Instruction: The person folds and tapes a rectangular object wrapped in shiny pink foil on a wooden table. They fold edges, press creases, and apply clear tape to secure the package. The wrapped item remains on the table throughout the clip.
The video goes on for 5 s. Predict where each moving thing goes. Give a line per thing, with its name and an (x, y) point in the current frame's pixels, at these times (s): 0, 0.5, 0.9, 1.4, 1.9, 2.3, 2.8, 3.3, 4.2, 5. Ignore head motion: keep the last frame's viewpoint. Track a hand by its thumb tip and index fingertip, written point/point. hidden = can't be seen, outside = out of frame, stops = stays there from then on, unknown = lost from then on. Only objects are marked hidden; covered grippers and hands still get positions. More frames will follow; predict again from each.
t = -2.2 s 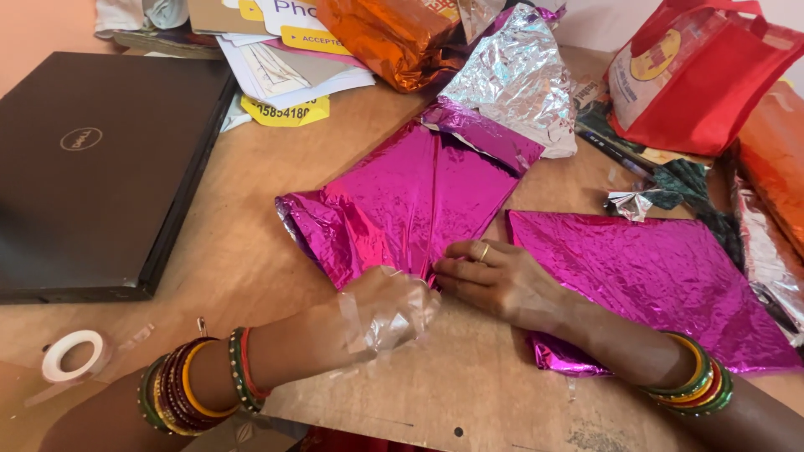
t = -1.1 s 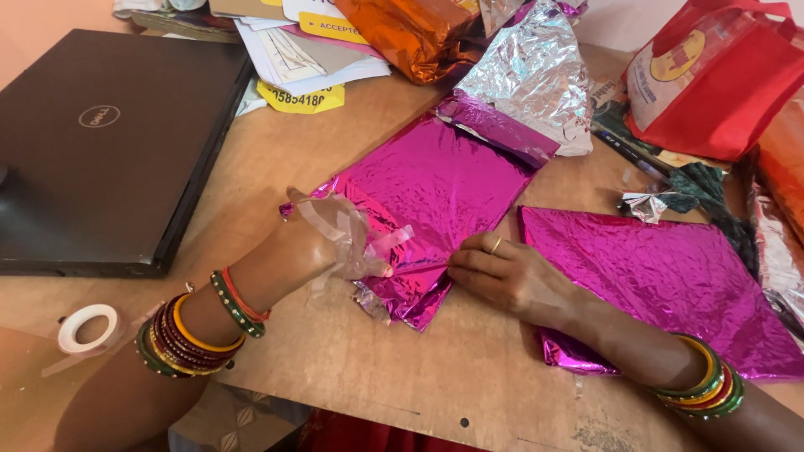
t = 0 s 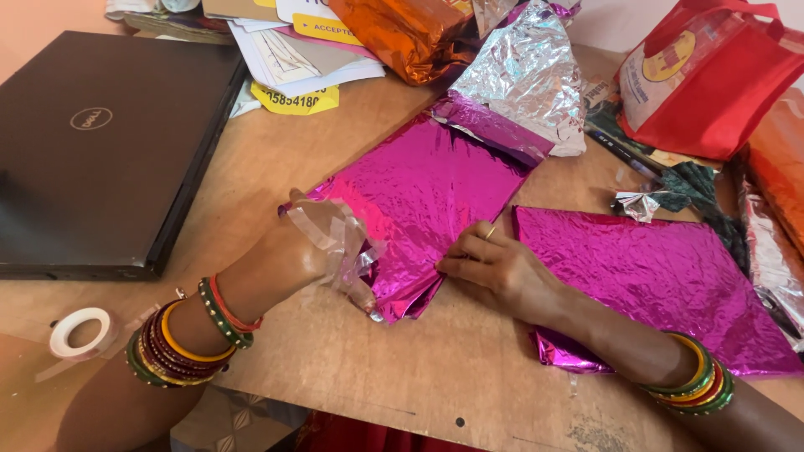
left hand: (338, 267)/(321, 235) (385, 322)/(383, 297) (385, 369)/(401, 327) (419, 323)/(414, 277) (413, 317)/(407, 285) (393, 312)/(371, 205) (380, 298)/(388, 257) (406, 274)/(409, 248) (386, 266)/(402, 223) (380, 271)/(400, 211)
right hand: (454, 283)/(442, 264) (447, 283)/(440, 266) (446, 282)/(441, 267) (449, 283)/(441, 268) (444, 286)/(440, 267) (445, 280)/(443, 262) (449, 280)/(447, 263) (442, 292)/(437, 270) (446, 271)/(424, 253) (435, 262)/(430, 268)

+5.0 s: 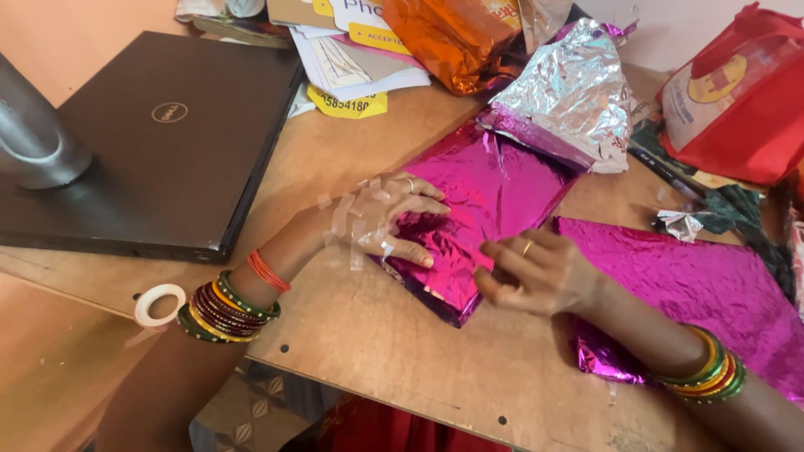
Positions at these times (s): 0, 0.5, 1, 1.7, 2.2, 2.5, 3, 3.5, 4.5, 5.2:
pink foil package with open ends: (477, 208) (477, 209) (476, 206) (473, 208) (475, 206) (471, 207) (468, 205) (465, 204) (466, 212) (458, 210)
left hand: (430, 267)/(450, 212) (417, 262)/(448, 201) (406, 226)/(427, 200) (408, 270)/(425, 187) (398, 232)/(409, 214) (390, 223)/(392, 195) (359, 177)/(364, 180) (342, 190)/(344, 181) (440, 283)/(464, 257) (440, 300)/(457, 278)
right hand: (485, 262)/(482, 266) (487, 264)/(486, 267) (501, 249)/(501, 243) (490, 258)/(484, 266) (481, 291)/(475, 276) (483, 291)/(474, 279) (481, 284)/(477, 279) (477, 296)/(477, 293) (482, 312)/(461, 302) (528, 208)/(523, 192)

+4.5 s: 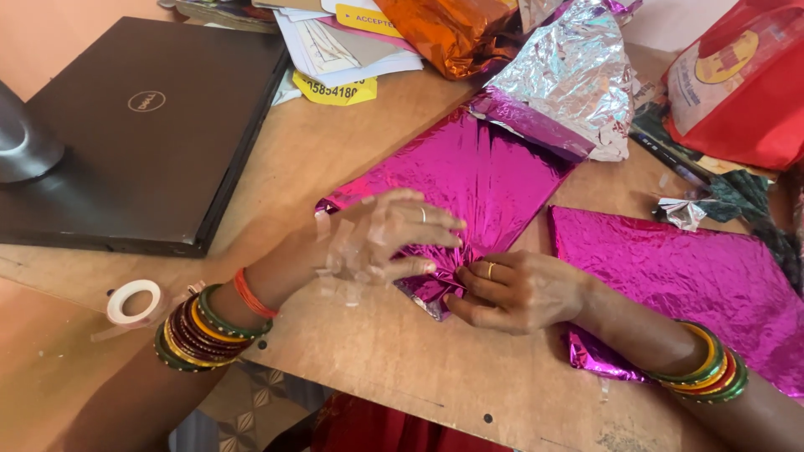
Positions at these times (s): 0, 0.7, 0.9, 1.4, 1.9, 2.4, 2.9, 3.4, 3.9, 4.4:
left hand: (430, 273)/(456, 247) (431, 291)/(449, 268) (439, 272)/(440, 266) (434, 277)/(426, 269) (421, 291)/(401, 278) (406, 175)/(395, 133) (403, 223)/(386, 163) (399, 227)/(392, 162) (384, 198)/(400, 197) (364, 181)/(384, 175)
right hand: (474, 303)/(451, 293) (522, 196)/(517, 180) (501, 208)/(505, 193) (480, 180)/(480, 169) (440, 187)/(437, 132) (431, 261)/(405, 192) (435, 267)/(408, 200) (447, 275)/(465, 264) (466, 311)/(464, 274) (463, 297)/(465, 278)

